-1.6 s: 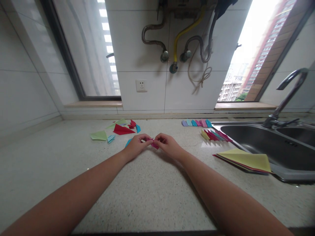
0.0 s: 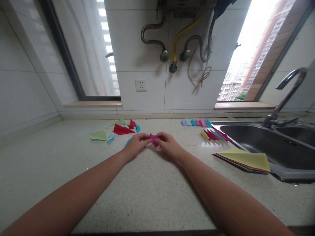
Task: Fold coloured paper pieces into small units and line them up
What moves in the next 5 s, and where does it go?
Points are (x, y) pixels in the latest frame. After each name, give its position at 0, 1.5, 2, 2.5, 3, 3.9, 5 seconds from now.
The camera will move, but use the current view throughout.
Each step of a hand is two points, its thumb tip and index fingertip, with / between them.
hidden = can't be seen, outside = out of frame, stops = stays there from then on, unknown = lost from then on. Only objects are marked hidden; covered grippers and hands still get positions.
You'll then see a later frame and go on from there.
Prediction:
small magenta folded paper: (154, 140) (156, 141) (154, 136) (152, 135) (153, 134) (158, 128) (153, 139)
left hand: (153, 140)/(153, 139) (152, 137)/(152, 140) (153, 139)/(153, 140) (151, 137)/(152, 136) (152, 137)/(153, 136) (148, 134)/(151, 139) (153, 141)/(153, 141)
right hand: (154, 140)/(155, 139) (154, 144)/(154, 146) (156, 138)/(157, 136) (157, 140)/(158, 134) (156, 140)/(155, 133) (160, 133)/(157, 131) (156, 141)/(155, 140)

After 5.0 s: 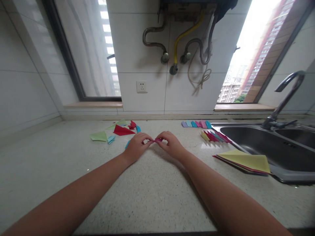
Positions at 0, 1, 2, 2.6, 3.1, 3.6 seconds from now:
small magenta folded paper: (154, 140) (154, 141) (154, 134) (152, 135) (153, 138) (168, 135)
left hand: (154, 142)/(153, 142) (152, 140)/(152, 142) (155, 139)/(155, 138) (150, 136)/(150, 138) (151, 139)/(151, 141) (168, 136)/(168, 138)
right hand: (157, 142)/(156, 141) (156, 142)/(157, 143) (158, 141)/(160, 138) (162, 136)/(163, 135) (183, 129)/(181, 127) (223, 126)/(221, 123)

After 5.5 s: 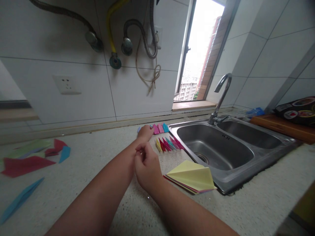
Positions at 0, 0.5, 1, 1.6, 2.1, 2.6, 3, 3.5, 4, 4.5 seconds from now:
right hand: (139, 155)/(136, 151) (139, 156)/(135, 153) (135, 157)/(133, 156) (134, 160)/(131, 158) (134, 161)/(130, 159) stops

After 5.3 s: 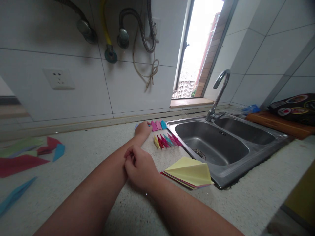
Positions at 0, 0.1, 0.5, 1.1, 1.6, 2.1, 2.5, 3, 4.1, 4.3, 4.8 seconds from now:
red paper airplane: (17, 165) (17, 165) (17, 165) (17, 165) (17, 165) (17, 165) (17, 165) (27, 160) (33, 153) (52, 152) (73, 163)
left hand: (151, 126)/(151, 125) (149, 124)/(149, 124) (127, 112)/(128, 112) (79, 204)/(87, 202) (78, 202)/(89, 196) (76, 202)/(86, 195) (66, 205)/(78, 195) (4, 168)/(19, 156) outside/(16, 164) (7, 173)/(25, 164) (28, 180)/(39, 169)
right hand: (130, 159)/(126, 157) (131, 158)/(127, 156) (133, 155)/(129, 152) (126, 160)/(124, 158) (120, 167)/(117, 166) (117, 170)/(115, 169) (117, 170)/(116, 170) (116, 171)/(117, 171) (112, 176)/(112, 175) (98, 177)/(97, 175) (87, 174)/(84, 171)

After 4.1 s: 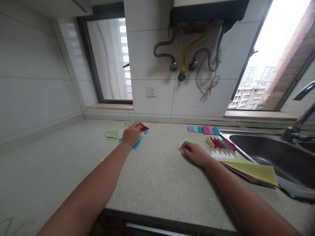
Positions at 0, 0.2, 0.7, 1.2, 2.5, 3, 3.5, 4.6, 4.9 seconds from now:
red paper airplane: (142, 128) (153, 129) (161, 136) (164, 136) (169, 139) (169, 139) (169, 140) (172, 137) (172, 136)
left hand: (143, 130)/(145, 129) (151, 129)/(154, 128) (158, 134)/(159, 131) (159, 137)/(159, 133) (164, 141)/(165, 139) (165, 141)/(166, 140) (165, 142)/(166, 140) (161, 138)/(162, 135) (161, 137)/(162, 135)
right hand: (184, 149)/(182, 150) (181, 144)/(178, 144) (174, 142)/(171, 140) (177, 138)/(177, 136) (181, 136)/(180, 137) (180, 138)/(179, 140) (180, 139)/(179, 141) (185, 138)/(183, 138) (186, 137)/(184, 136)

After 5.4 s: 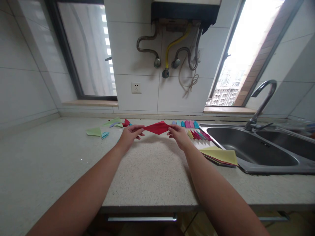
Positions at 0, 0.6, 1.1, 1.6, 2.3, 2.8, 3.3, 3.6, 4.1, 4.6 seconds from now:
red paper airplane: (158, 127) (154, 132) (153, 133) (151, 131) (152, 132) (151, 134) (151, 134) (151, 135) (151, 131) (151, 130)
left hand: (143, 129)/(144, 126) (149, 136)/(153, 138) (150, 139)/(151, 135) (149, 136)/(148, 134) (151, 137)/(150, 137) (150, 136)/(152, 136) (151, 136)/(152, 136) (151, 136)/(153, 135) (152, 139)/(153, 138) (151, 137)/(152, 138)
right hand: (168, 128)/(168, 127) (165, 130)/(164, 129) (161, 131)/(163, 125) (152, 138)/(151, 139) stops

